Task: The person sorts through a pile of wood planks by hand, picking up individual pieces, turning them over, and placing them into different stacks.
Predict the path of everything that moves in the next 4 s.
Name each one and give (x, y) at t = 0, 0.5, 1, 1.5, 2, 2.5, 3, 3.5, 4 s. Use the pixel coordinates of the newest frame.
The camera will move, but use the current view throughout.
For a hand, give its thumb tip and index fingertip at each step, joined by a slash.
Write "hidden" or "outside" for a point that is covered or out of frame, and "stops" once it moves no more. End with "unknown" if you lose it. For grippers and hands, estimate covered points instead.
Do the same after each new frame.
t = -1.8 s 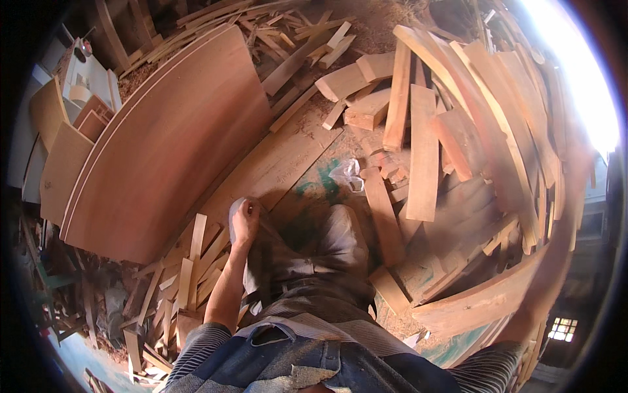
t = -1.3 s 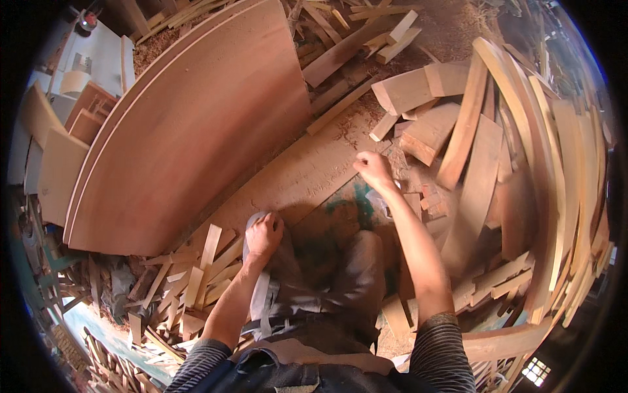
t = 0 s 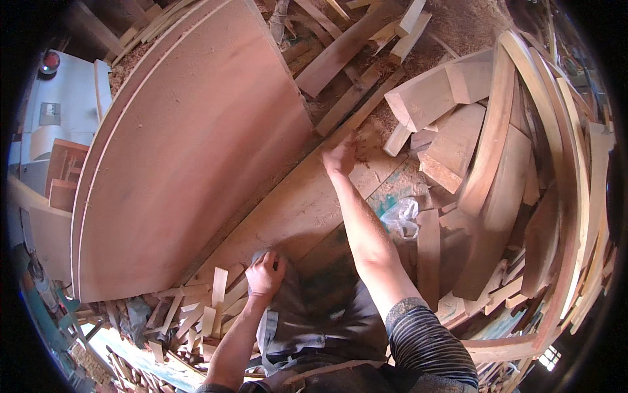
thin straight wooden stick: (361, 113) (362, 212) (424, 291) (361, 382) hidden hidden hidden hidden hidden
flat narrow wooden slat: (348, 101) (348, 101) (348, 101) (348, 101) (348, 101) (348, 101) (348, 101) (346, 94) (356, 180)
left hand: (280, 259)/(275, 262) (280, 256)/(275, 258) (278, 243)/(269, 239) (271, 232)/(266, 222) (271, 240)/(262, 232) (284, 254)/(279, 255) (315, 183)/(313, 169) (316, 136)/(316, 117) (327, 216)/(339, 210)
right hand: (325, 146)/(349, 133) (360, 281)/(349, 260) (399, 327)/(398, 322) outside (454, 382)/(458, 384) (398, 277)/(403, 267) (381, 275)/(384, 265) (378, 275)/(381, 266) (377, 270)/(381, 263)

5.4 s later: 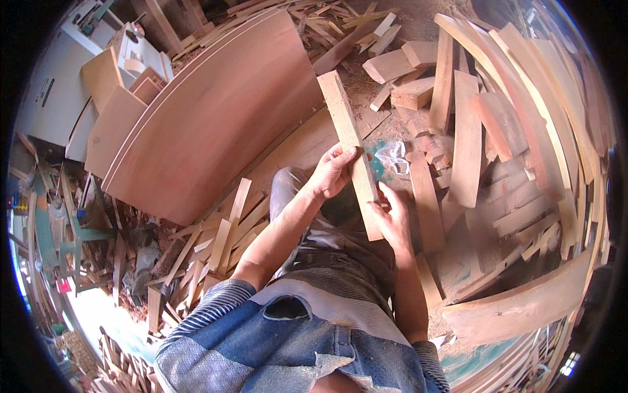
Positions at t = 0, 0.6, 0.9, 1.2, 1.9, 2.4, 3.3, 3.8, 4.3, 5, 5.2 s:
flat narrow wooden slat: (351, 154) (348, 157) (359, 149) (366, 148) hidden hidden hidden hidden hidden hidden hidden
pale square wooden batten: (381, 97) (381, 97) (381, 97) (381, 97) (381, 97) (381, 97) (375, 103) (351, 132) (365, 151) (349, 161) (344, 162)
left hand: (351, 149)/(360, 147) (331, 139)/(353, 142) (355, 150)/(364, 149) (370, 158)/(372, 157) (310, 174)/(305, 171) (295, 170)/(289, 170) (294, 173)/(292, 174) (294, 172)/(292, 175) (296, 168)/(291, 170) (335, 145)/(354, 145) (330, 148)/(349, 147)
right hand: (367, 208)/(377, 187) (376, 226)/(376, 216) (377, 221)/(380, 207) (373, 227)/(375, 216) unknown

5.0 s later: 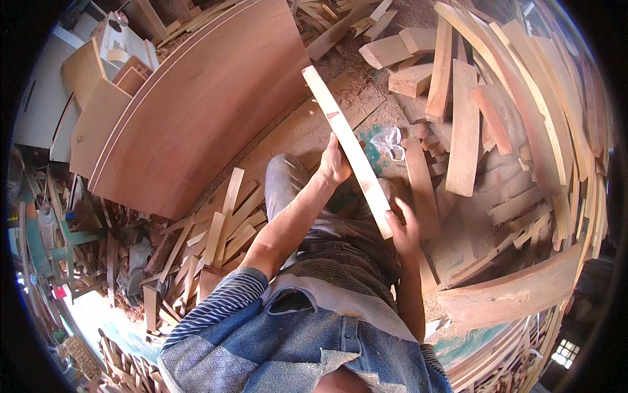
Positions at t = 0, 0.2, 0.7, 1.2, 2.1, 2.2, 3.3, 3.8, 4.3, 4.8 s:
pale square wooden batten: (348, 149) (343, 151) (352, 134) (360, 139) (346, 2) stops
thick wide wooden block: (411, 80) (411, 80) (411, 80) (411, 80) (411, 80) (411, 80) (411, 80) (411, 80) (411, 77) (403, 90)
left hand: (332, 132)/(351, 132) (326, 135)/(346, 134) (341, 133)/(360, 134) (335, 156)/(330, 147) (302, 172)/(277, 158) (300, 172)/(276, 159) (296, 173)/(278, 163) (295, 174)/(279, 163) (294, 172)/(278, 162) (296, 169)/(279, 159)
right hand: (388, 213)/(393, 201) (387, 217)/(385, 208) (374, 223)/(384, 211) (368, 200)/(371, 203) (376, 158)/(379, 153) (382, 153)/(386, 148) (390, 70)/(378, 73) (388, 72)/(377, 75) (419, 92)/(414, 99) (403, 115)/(403, 121)

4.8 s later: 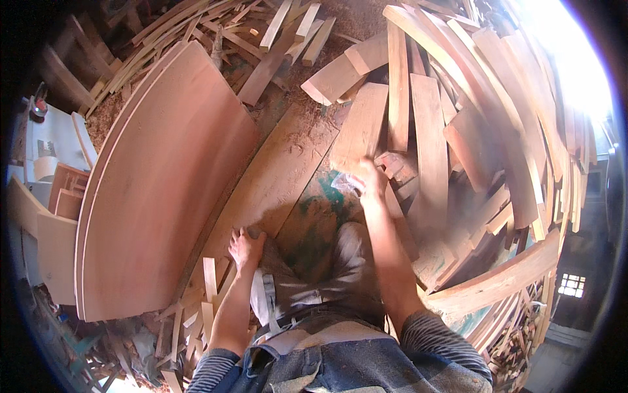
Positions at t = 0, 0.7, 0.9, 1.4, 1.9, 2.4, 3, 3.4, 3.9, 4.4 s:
thick wide wooden block: (359, 128) (326, 237) (329, 237) (390, 223) hidden hidden hidden hidden hidden hidden
narrow slightly curved plank: (397, 86) (397, 86) (397, 86) (397, 86) (397, 86) (397, 86) (397, 86) (397, 89) (378, 93) (345, 173)
left hand: (262, 237)/(242, 229) (315, 224)/(321, 221) (319, 227)/(320, 223) (371, 238)/(379, 203) (410, 226)/(396, 195) (264, 241)/(254, 225) (266, 241)/(237, 231) (263, 242)/(236, 233) (263, 240)/(236, 231) (264, 238)/(237, 227)
right hand: (363, 159)/(363, 161) (362, 277)/(350, 272) (372, 280)/(353, 274) (394, 300)/(390, 268) (592, 261)/(595, 243) (465, 220)/(466, 212) (366, 169)/(365, 172) (402, 145)/(400, 149) (364, 154)/(362, 154) (314, 247)/(311, 245)

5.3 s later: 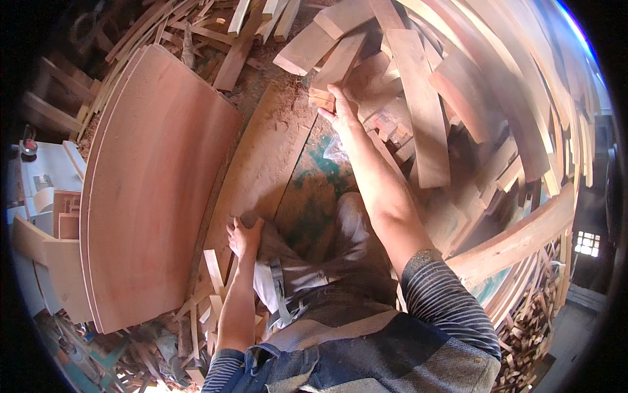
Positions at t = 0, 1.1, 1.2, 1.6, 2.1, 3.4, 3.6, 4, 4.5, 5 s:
narrow slightly curved plank: (336, 67) (318, 65) (318, 65) (318, 65) (318, 65) (318, 65) (318, 65) (318, 65) hidden hidden
wide flat curved plank: (422, 106) (422, 106) (422, 106) (425, 107) (393, 114) (285, 90) stops
long curved reddish beam: (386, 14) (386, 14) (386, 14) (386, 14) (386, 14) (398, 89) (402, 87) (399, 69) (374, 64) (392, 59)
left hand: (260, 222)/(233, 216) (260, 228)/(238, 226) (259, 226)/(237, 222) (261, 226)/(237, 223) (260, 220)/(236, 214) (215, 247)/(204, 241) (194, 215)/(185, 207) (244, 158)/(226, 145) (238, 146)/(240, 151) (232, 136)/(236, 144)
right hand: (328, 85)/(324, 90) (350, 94)/(351, 93) (373, 83)/(376, 83) (424, 152)/(437, 132) (379, 165)/(392, 148) (408, 142)/(431, 123) (409, 141)/(432, 119) (410, 142)/(431, 120) (366, 137)/(392, 122) (400, 141)/(422, 128)

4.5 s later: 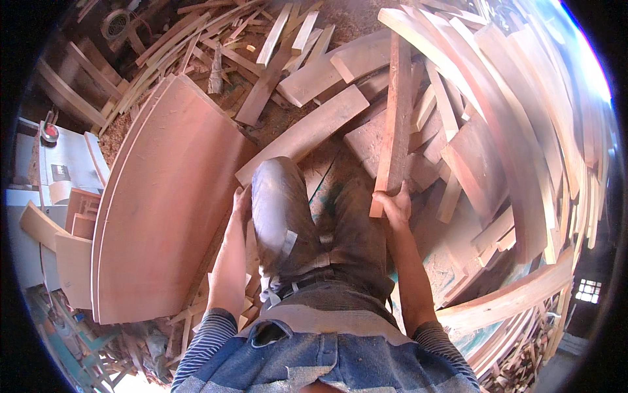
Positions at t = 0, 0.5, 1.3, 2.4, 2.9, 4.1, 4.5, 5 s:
wide flat curved plank: (302, 133) (303, 135) (332, 130) stops
long curved reddish beam: (395, 118) (414, 115) (359, 106) (336, 107) stops
short pale wooden stick: hidden hidden (415, 85) (414, 84) (403, 115) (402, 93) (400, 124) (386, 132)
short pale wooden stick: (424, 108) (424, 108) (424, 108) (424, 108) (424, 108) (411, 96) (412, 131) (401, 136)
left hand: (254, 181)/(255, 185) (250, 170)/(253, 176) (259, 153)/(252, 147) (240, 195)/(233, 190) (256, 168)/(251, 166) (248, 176)/(242, 174) (253, 168)/(247, 168) (250, 166)/(245, 169)
right hand: (376, 194)/(404, 180) (408, 201)/(432, 188) (320, 170)/(346, 162) (407, 107)/(409, 111) (402, 151)/(401, 153) (392, 117)/(417, 114) (390, 157)/(415, 148) (381, 174)/(397, 161)

